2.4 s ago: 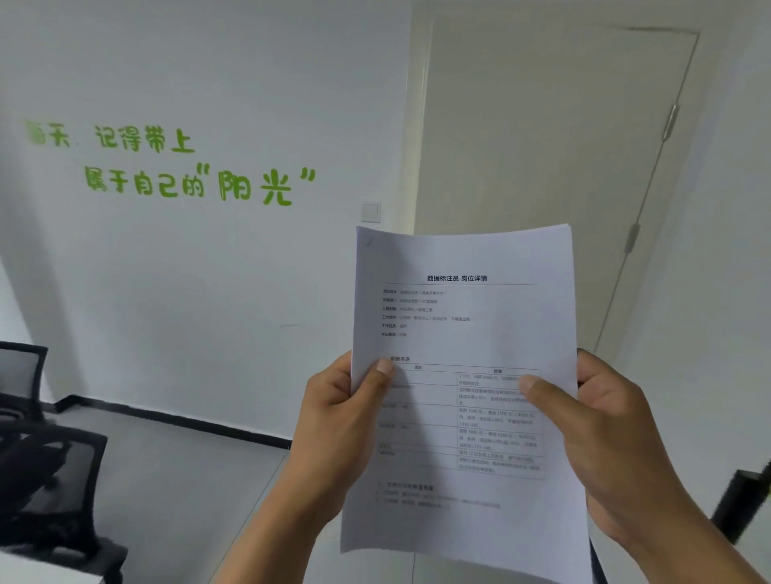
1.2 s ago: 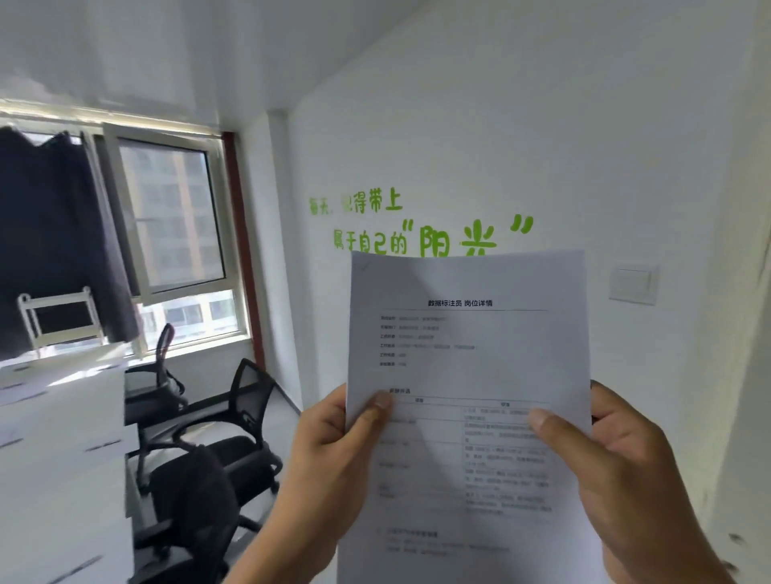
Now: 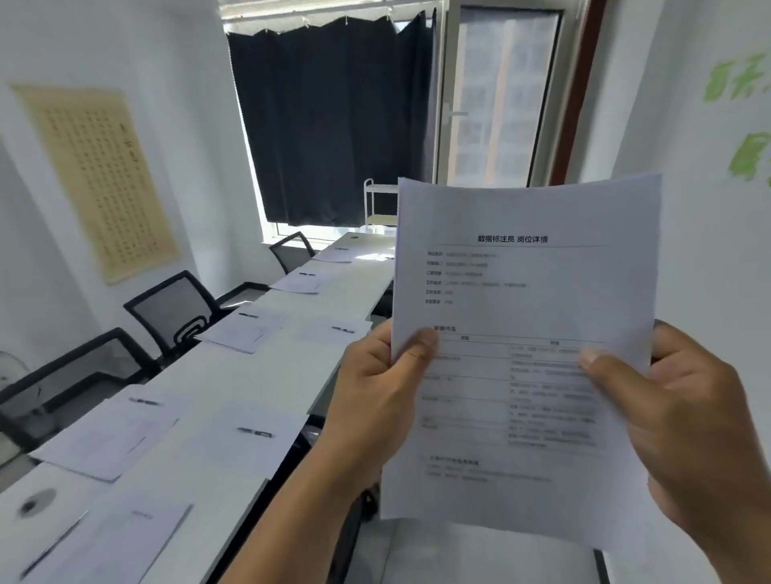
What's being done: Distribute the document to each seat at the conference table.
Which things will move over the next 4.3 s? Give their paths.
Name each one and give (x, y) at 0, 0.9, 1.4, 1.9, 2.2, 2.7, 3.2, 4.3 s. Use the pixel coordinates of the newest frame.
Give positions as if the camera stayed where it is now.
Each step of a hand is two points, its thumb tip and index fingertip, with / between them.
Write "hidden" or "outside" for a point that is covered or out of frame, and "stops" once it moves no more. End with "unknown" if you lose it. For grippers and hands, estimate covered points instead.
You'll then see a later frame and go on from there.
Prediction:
stapled printed document: (520, 359) (354, 264) (283, 297) (272, 336) (278, 367) (286, 410) (294, 414) (272, 410)
stapled printed document: hidden hidden hidden hidden hidden hidden (286, 426) (248, 438)
left hand: (423, 333)/(446, 332) (309, 259)/(320, 257) (244, 289)/(252, 288) (248, 328)/(252, 326) (252, 359)/(255, 358) (259, 408)/(260, 411) (259, 430)/(262, 428) (219, 443)/(226, 444)
right hand: (589, 351)/(583, 345) (383, 247)/(379, 242) (298, 271)/(294, 270) (281, 307)/(282, 308) (282, 335)/(280, 335) (288, 381)/(288, 378) (291, 389)/(306, 389) (273, 387)/(284, 383)

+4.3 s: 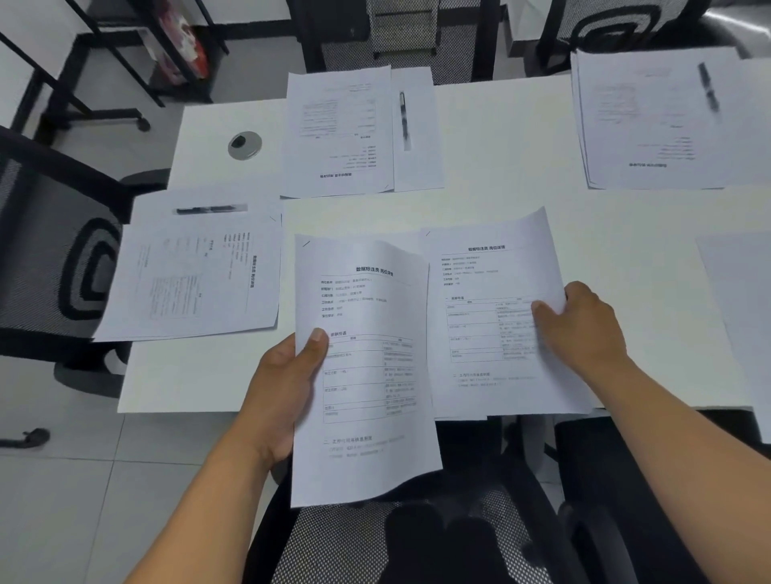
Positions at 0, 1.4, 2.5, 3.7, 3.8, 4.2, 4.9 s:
stapled printed document: (364, 367) (522, 390) outside outside outside outside outside
left hand: (323, 331)/(342, 332) (474, 338)/(495, 350) outside outside outside outside outside
right hand: (539, 301)/(561, 316) (619, 395)/(623, 409) outside outside outside outside outside

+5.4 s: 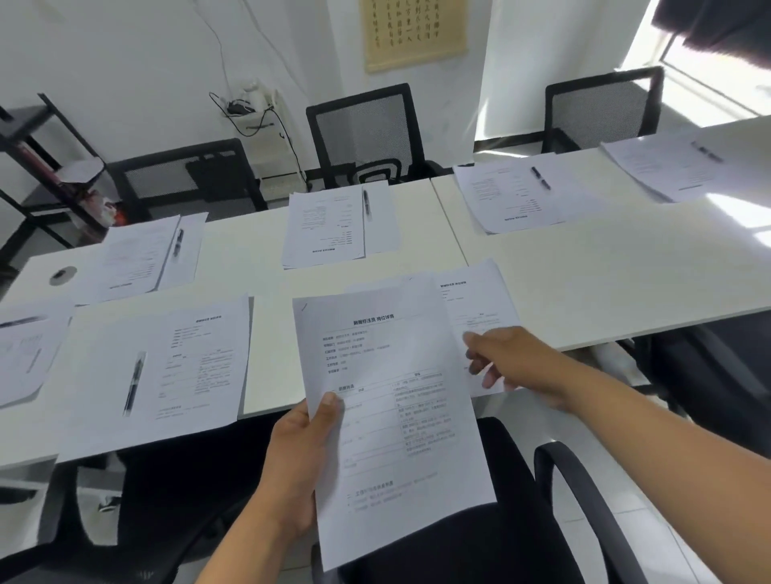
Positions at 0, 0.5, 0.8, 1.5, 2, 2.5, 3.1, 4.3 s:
stapled printed document: (388, 415) (457, 466) (526, 559) hidden hidden hidden outside outside
left hand: (337, 397)/(353, 399) (362, 428)/(387, 427) (406, 491)/(446, 486) unknown
right hand: (466, 335)/(470, 365) (529, 430)/(536, 439) (663, 546)/(627, 533) unknown

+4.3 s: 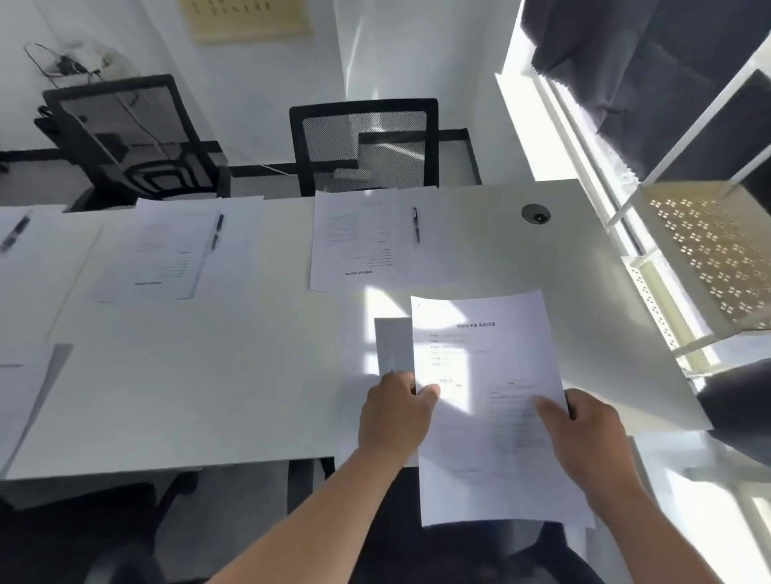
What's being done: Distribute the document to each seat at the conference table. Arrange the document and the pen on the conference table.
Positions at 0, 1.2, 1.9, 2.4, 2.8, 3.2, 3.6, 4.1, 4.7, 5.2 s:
stapled printed document: (494, 407) (471, 386) (471, 384) (469, 382) (469, 382) (468, 381) (468, 381) (464, 376) stops
left hand: (430, 387)/(408, 406) (420, 366)/(395, 368) (398, 426)/(392, 352) (390, 427)/(391, 353) (405, 428)/(382, 349) (404, 429)/(385, 351) (400, 429)/(382, 348) (371, 434)/(353, 353) (289, 453)/(261, 372) (54, 578)/(12, 470)
right hand: (543, 404)/(574, 430) (507, 382)/(535, 377) (414, 418)/(425, 361) (413, 414)/(425, 357) (411, 415)/(425, 356) (411, 413)/(425, 356) (411, 414)/(425, 355) (421, 420)/(432, 357) (354, 415)/(362, 349) (118, 520)/(121, 412)

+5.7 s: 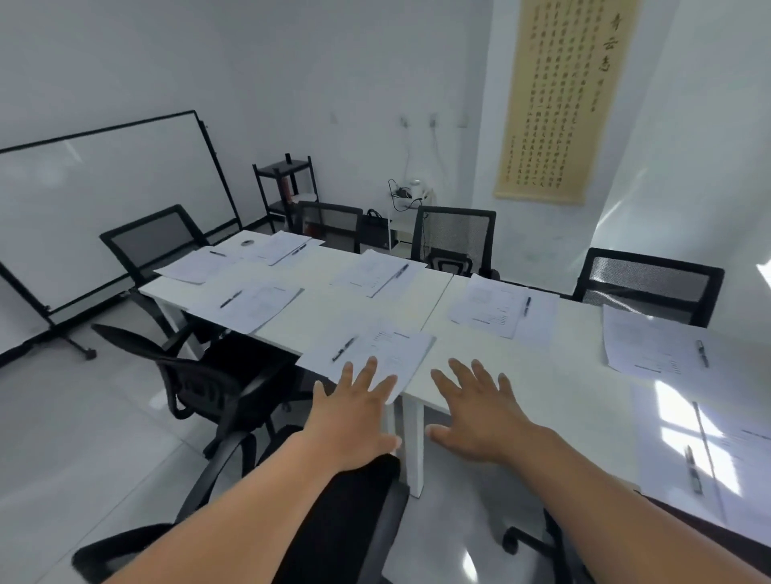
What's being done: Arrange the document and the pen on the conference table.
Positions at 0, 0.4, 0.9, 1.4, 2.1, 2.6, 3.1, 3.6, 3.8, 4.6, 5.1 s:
stapled printed document: (388, 359) (388, 359) (388, 359) (388, 359) (388, 359) (392, 365) (395, 367) (397, 367) (398, 368) (405, 360) (405, 360)
left hand: (399, 435)/(394, 369) (338, 424)/(336, 364) (320, 388)/(322, 347) (314, 361)/(328, 330) (322, 360)/(352, 334) (329, 363)/(355, 339) (332, 362)/(354, 338) (331, 360)/(354, 338) (331, 361)/(353, 339) (326, 361)/(353, 333) (306, 338)/(323, 309)
right hand: (428, 423)/(435, 363) (377, 406)/(390, 351) (345, 384)/(360, 349) (343, 369)/(364, 345) (352, 363)/(374, 343) (359, 361)/(380, 341) (359, 362)/(379, 341) (360, 360)/(380, 340) (361, 360)/(380, 340) (355, 353)/(374, 333) (325, 330)/(347, 314)

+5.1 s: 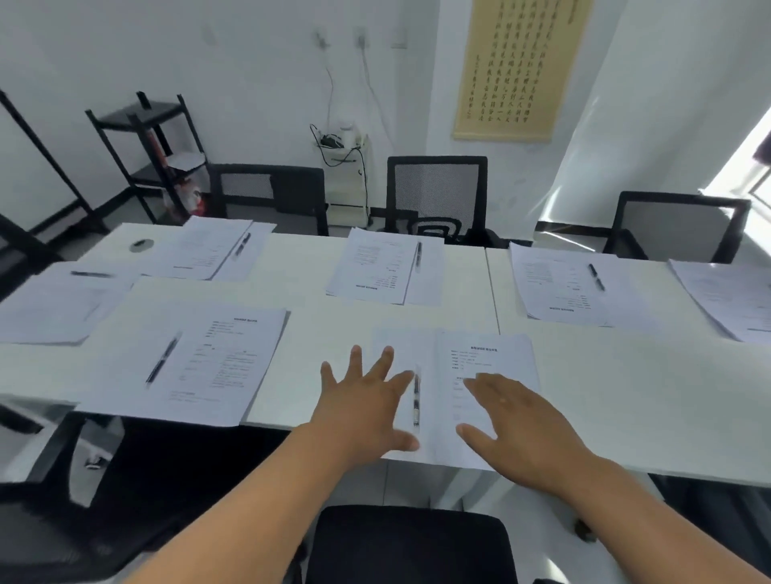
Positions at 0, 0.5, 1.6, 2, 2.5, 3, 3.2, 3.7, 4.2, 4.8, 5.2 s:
left hand: (416, 439)/(411, 364) outside/(370, 396) outside outside outside (41, 378)/(82, 319) (71, 388)/(116, 330) (120, 384)/(159, 328) (142, 378)/(169, 336) stops
right hand: (461, 418)/(468, 368) (484, 552)/(490, 370) outside outside outside/(38, 296) (105, 346)/(152, 305) (130, 357)/(172, 324) (166, 373)/(202, 332) (178, 385)/(207, 336) stops

